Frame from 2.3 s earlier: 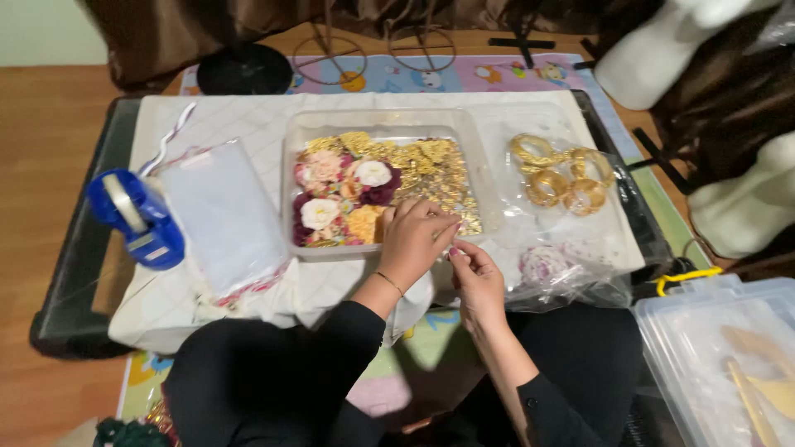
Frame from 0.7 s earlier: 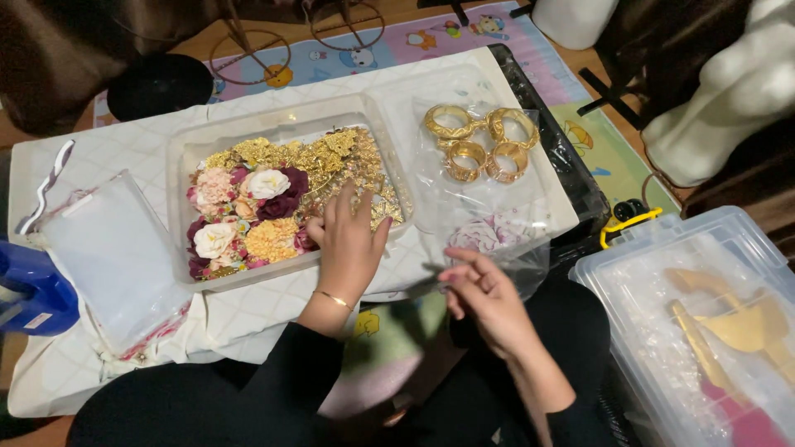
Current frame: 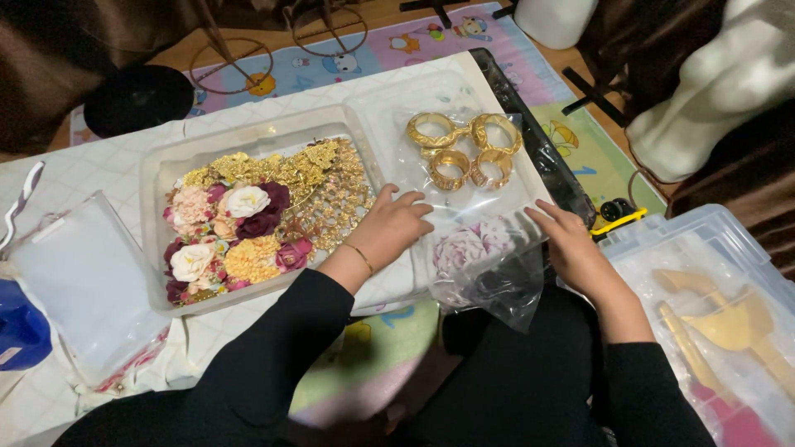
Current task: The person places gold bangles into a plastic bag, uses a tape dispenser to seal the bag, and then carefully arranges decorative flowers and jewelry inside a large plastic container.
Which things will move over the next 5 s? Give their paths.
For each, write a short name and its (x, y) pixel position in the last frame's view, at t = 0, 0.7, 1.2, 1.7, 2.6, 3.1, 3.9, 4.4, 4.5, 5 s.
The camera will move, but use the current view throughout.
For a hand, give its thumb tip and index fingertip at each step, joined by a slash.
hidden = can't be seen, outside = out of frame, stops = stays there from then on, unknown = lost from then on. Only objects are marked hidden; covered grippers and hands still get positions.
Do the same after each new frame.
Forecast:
clear plastic bag of gold bangles: (470, 180) (475, 175) (457, 146) (460, 128) (452, 133) (448, 146) (453, 144) (457, 138) (454, 142) (451, 154)
left hand: (414, 237)/(425, 233) (415, 235)/(414, 230) (399, 153)/(401, 148) (394, 119)/(397, 128) (385, 128)/(385, 135) (397, 110)/(386, 122) (407, 112)/(401, 116) (406, 95)/(399, 103) (401, 96)/(396, 105) (396, 114)/(391, 123)
right hand: (554, 242)/(527, 208) (526, 240)/(516, 228) (537, 169)/(529, 164) (540, 126)/(530, 136) (524, 143)/(521, 147) (516, 118)/(515, 138) (507, 130)/(510, 138) (515, 124)/(518, 132) (514, 126)/(519, 133) (509, 139)/(511, 142)

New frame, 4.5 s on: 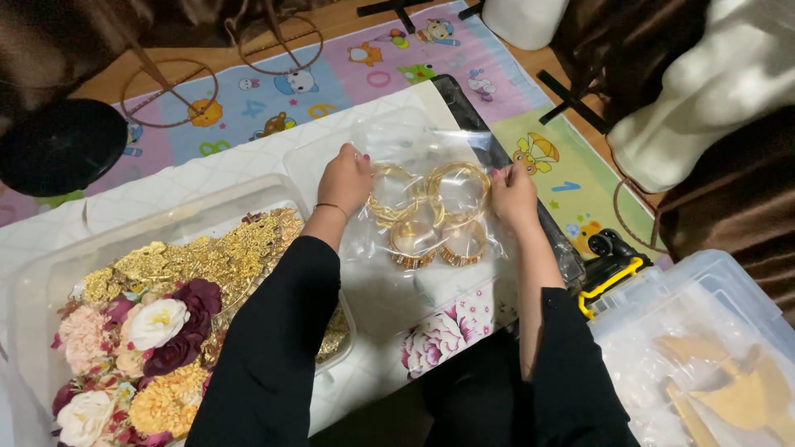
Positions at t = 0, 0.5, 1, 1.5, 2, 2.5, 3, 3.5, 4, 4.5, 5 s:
clear plastic bag of gold bangles: (427, 204) (426, 212) (424, 214) (421, 211) (420, 216) (419, 217) (412, 222) (430, 216) (434, 219) (430, 217) (424, 212)
piece of clear tape: hidden hidden hidden hidden hidden hidden hidden hidden hidden (328, 337) (386, 253)
left hand: (363, 156)/(359, 165) (360, 172)/(356, 179) (358, 173)/(352, 180) (352, 170)/(339, 171) (405, 187)/(404, 174) (408, 207)/(407, 175) (417, 224)/(412, 189) (424, 221)/(415, 188) (427, 225)/(417, 191) (416, 211)/(413, 184) (412, 212)/(409, 180)
right hand: (494, 173)/(499, 180) (489, 184)/(491, 186) (459, 167)/(447, 147) (426, 188)/(428, 172) (433, 188)/(429, 172) (433, 186)/(432, 171) (435, 201)/(431, 181) (342, 345)/(338, 337) (330, 359)/(329, 353) (338, 343)/(336, 336) (392, 262)/(391, 251)

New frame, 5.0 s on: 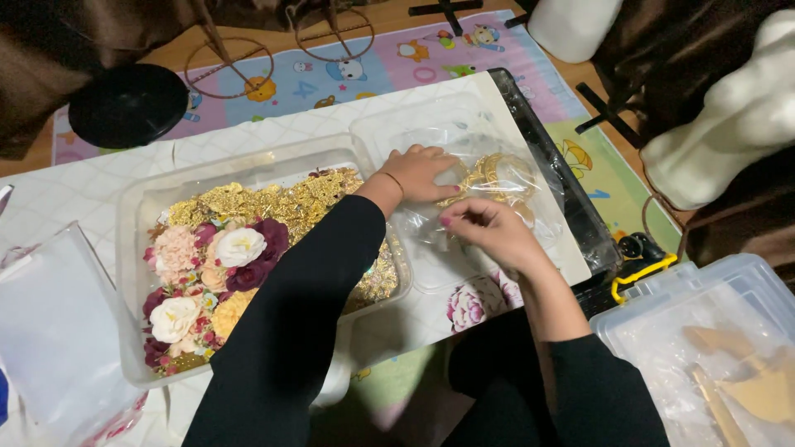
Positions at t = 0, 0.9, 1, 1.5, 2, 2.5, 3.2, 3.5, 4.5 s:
clear plastic bag of gold bangles: (470, 192) (473, 199) (474, 196) (468, 195) (469, 187) (465, 184) (462, 182) stops
piece of clear tape: (437, 219) (485, 158) (485, 157) (465, 132) (460, 142) (452, 129) (439, 125) stops
left hand: (459, 190)/(457, 161) (435, 154)/(435, 148) (440, 155)/(437, 146) (436, 156)/(438, 150) (433, 139)/(426, 142) (431, 139)/(430, 140) (421, 134)/(430, 135) (425, 131)/(429, 133) (425, 129)/(428, 132)
right hand: (443, 227)/(441, 218) (503, 155)/(507, 151) (502, 154)/(506, 151) (480, 126)/(482, 119) (479, 137)/(482, 129) (465, 123)/(468, 113) (447, 125)/(447, 111) (445, 128)/(444, 113) (441, 130)/(440, 115)

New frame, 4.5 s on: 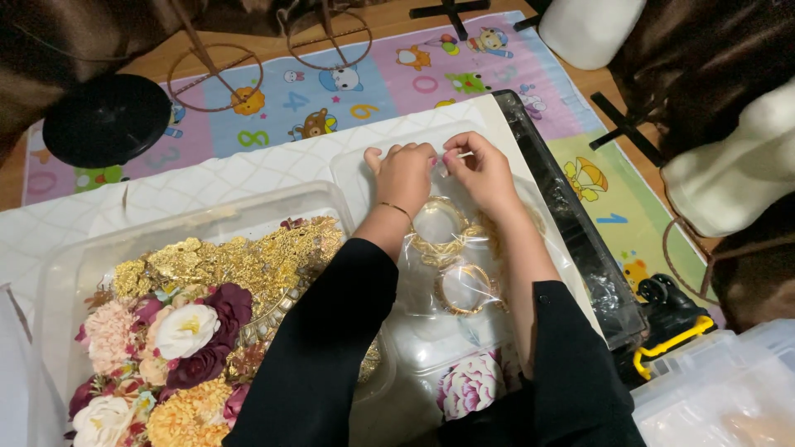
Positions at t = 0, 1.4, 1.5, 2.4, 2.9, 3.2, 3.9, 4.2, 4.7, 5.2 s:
clear plastic bag of gold bangles: (466, 248) (466, 247) (466, 248) (467, 247) (469, 245) (501, 245) stops
left hand: (429, 159)/(433, 161) (434, 166)/(435, 165) (435, 166)/(435, 167) (436, 163)/(433, 152) (416, 161)/(425, 154) (420, 151)/(433, 148) (374, 240)/(381, 207) (266, 329)/(262, 267) outside outside
right hand: (447, 162)/(445, 146) (450, 161)/(454, 127) (448, 161)/(453, 133) (448, 161)/(446, 163) (483, 156)/(468, 147) (513, 173)/(494, 173) (441, 213)/(430, 198) (346, 259)/(332, 248) (82, 418)/(64, 418) outside

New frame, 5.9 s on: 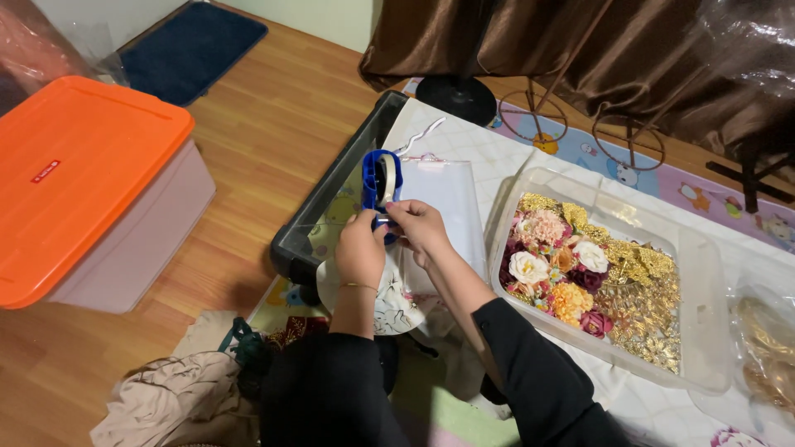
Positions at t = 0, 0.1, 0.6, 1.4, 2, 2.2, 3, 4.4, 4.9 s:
piece of clear tape: hidden hidden hidden hidden (397, 239) (412, 243) (517, 286) (735, 366) outside
left hand: (384, 231)/(378, 220) (383, 230)/(379, 221) (378, 230)/(377, 221) (380, 230)/(376, 221) (382, 232)/(374, 216) (382, 232)/(384, 222) (518, 275)/(521, 278) (724, 362)/(719, 343) outside/(788, 327)
right hand: (389, 207)/(390, 212) (392, 204)/(392, 211) (392, 216)/(389, 223) (389, 230)/(392, 246) (402, 243)/(399, 245) (417, 248)/(415, 244) (519, 303)/(516, 290) (756, 392)/(743, 347) outside

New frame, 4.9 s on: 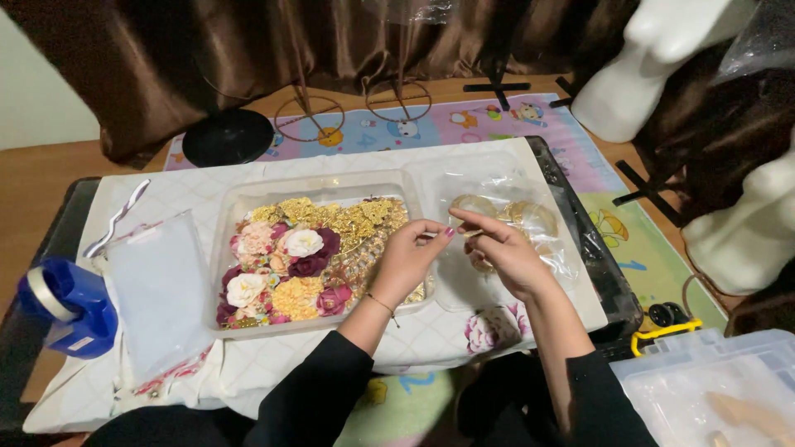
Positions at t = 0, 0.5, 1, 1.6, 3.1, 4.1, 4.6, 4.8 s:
clear plastic bag of gold bangles: (512, 227) (512, 227) (512, 227) (512, 227) (512, 227) (512, 227) (481, 239) (478, 244)
piece of clear tape: (456, 231) (485, 219) (501, 201) (500, 186) (513, 187) (523, 174) (536, 164) (528, 162)
left hand: (449, 236)/(447, 231) (480, 222)/(472, 205) (494, 205)/(493, 197) (496, 189)/(497, 191) (505, 186)/(502, 192) (498, 199)/(495, 210) (470, 175)/(480, 169) (481, 178)/(487, 177)
right hand: (473, 247)/(457, 213) (495, 229)/(482, 196) (509, 218)/(502, 183) (522, 207)/(506, 177) (528, 184)/(516, 193) (532, 166)/(533, 167) (539, 159)/(542, 155) (528, 160)/(531, 155)

